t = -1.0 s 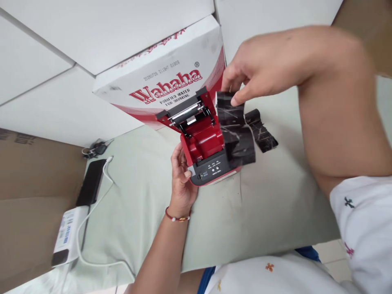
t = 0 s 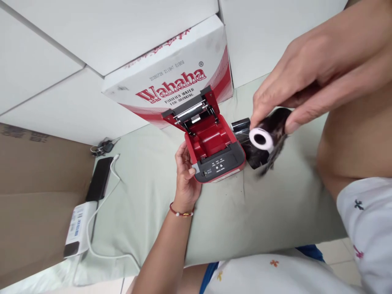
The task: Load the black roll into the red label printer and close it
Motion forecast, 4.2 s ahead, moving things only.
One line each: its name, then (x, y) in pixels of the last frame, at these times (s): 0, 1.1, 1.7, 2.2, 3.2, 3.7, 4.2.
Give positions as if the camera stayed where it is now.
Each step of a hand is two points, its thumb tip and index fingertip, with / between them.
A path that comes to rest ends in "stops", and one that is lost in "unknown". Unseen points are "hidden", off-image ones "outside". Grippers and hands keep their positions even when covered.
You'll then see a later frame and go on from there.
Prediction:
black film roll: (268, 137) (213, 154) (213, 154) (213, 154) (212, 148) (208, 140) (261, 121)
left hand: (195, 168)/(187, 142) (197, 168)/(188, 143) (186, 172)/(182, 146) (192, 168)/(189, 153) (196, 166)/(185, 144) stops
right hand: (267, 117)/(261, 123) (189, 110)/(182, 114) (222, 141)/(235, 143) (225, 139)/(237, 147) (214, 139)/(211, 141) (217, 134)/(212, 133) (240, 118)/(240, 112)

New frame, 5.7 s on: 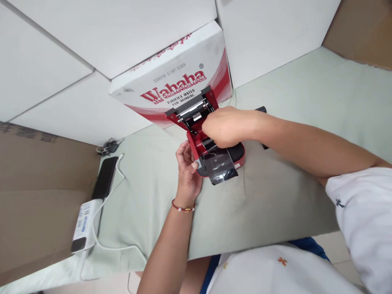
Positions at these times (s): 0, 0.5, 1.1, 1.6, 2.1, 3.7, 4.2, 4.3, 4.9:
black film roll: hidden (220, 157) (220, 157) (220, 157) (222, 164) (239, 124) (245, 135) stops
black film roll: (261, 111) (261, 111) (261, 111) (261, 111) (261, 111) (261, 111) (258, 122) (257, 122) (239, 150)
left hand: (197, 161)/(188, 142) (197, 161)/(188, 142) (191, 165)/(181, 142) (188, 162)/(194, 152) (198, 163)/(175, 141) (197, 164)/(187, 146) stops

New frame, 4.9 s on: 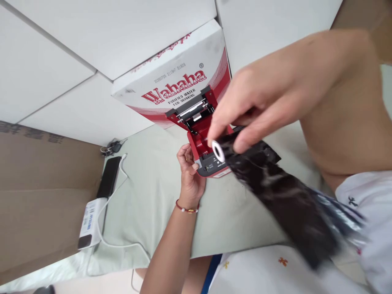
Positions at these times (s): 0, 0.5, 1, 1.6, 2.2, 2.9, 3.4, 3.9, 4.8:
black film roll: (268, 153) (268, 153) (268, 153) (268, 153) (268, 153) (268, 153) (268, 153) (268, 153) (247, 137)
black film roll: (236, 150) (211, 151) (209, 161) (214, 148) (211, 156) (216, 164) (218, 162) (212, 145) (258, 133)
left hand: (198, 163)/(187, 147) (198, 164)/(187, 146) (194, 169)/(189, 149) (212, 175)/(212, 163) (197, 173)/(187, 159) (197, 166)/(176, 146) (199, 166)/(186, 150) (190, 155)/(191, 154) (197, 155)/(194, 157)
right hand: (226, 149)/(220, 149) (213, 142)/(209, 141) (227, 156)/(230, 171) (192, 124)/(189, 124) (216, 142)/(223, 146) (232, 163)/(238, 161) (213, 152)/(219, 156) (218, 138)/(213, 139) (230, 125)/(236, 121)

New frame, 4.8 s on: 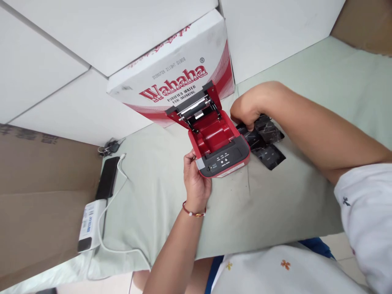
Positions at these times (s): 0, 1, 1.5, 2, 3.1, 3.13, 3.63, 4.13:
black film roll: (251, 136) (213, 141) (219, 148) (224, 161) (224, 161) (224, 161) (214, 149) (219, 145)
left hand: (200, 154)/(196, 156) (199, 153)/(197, 156) (199, 154)/(196, 156) (194, 154)/(193, 153) (198, 161)/(182, 144) (198, 161)/(181, 144) (201, 159)/(186, 149) (199, 160)/(192, 150)
right hand: (232, 123)/(238, 119) (217, 135)/(209, 136) (218, 140)/(219, 142) (205, 110)/(200, 112) unknown

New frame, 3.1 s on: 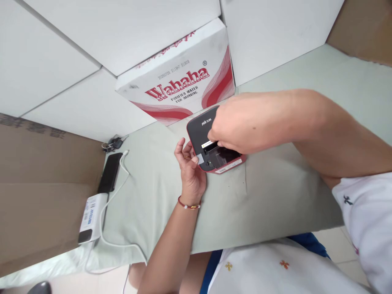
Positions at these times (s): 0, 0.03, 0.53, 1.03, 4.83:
black film roll: (222, 155) (222, 155) (212, 145) (217, 142) (256, 154)
black film roll: (260, 127) (260, 127) (260, 127) (260, 127) (217, 142)
left hand: (196, 156)/(182, 140) (197, 156)/(181, 140) (200, 155)/(186, 145) (198, 155)/(192, 147) (195, 157)/(192, 147)

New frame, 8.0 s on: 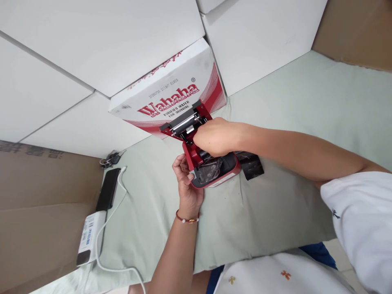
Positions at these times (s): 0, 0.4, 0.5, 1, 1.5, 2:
black film roll: (249, 162) (249, 162) (249, 162) (241, 143) (207, 155) (206, 157)
black film roll: (208, 158) (227, 123) (248, 119) (261, 142) stops
right hand: (213, 148)/(206, 149) (226, 120)/(221, 115) (237, 113)/(241, 108) (234, 139)/(233, 135) (215, 147)/(210, 148) (212, 149)/(207, 147)

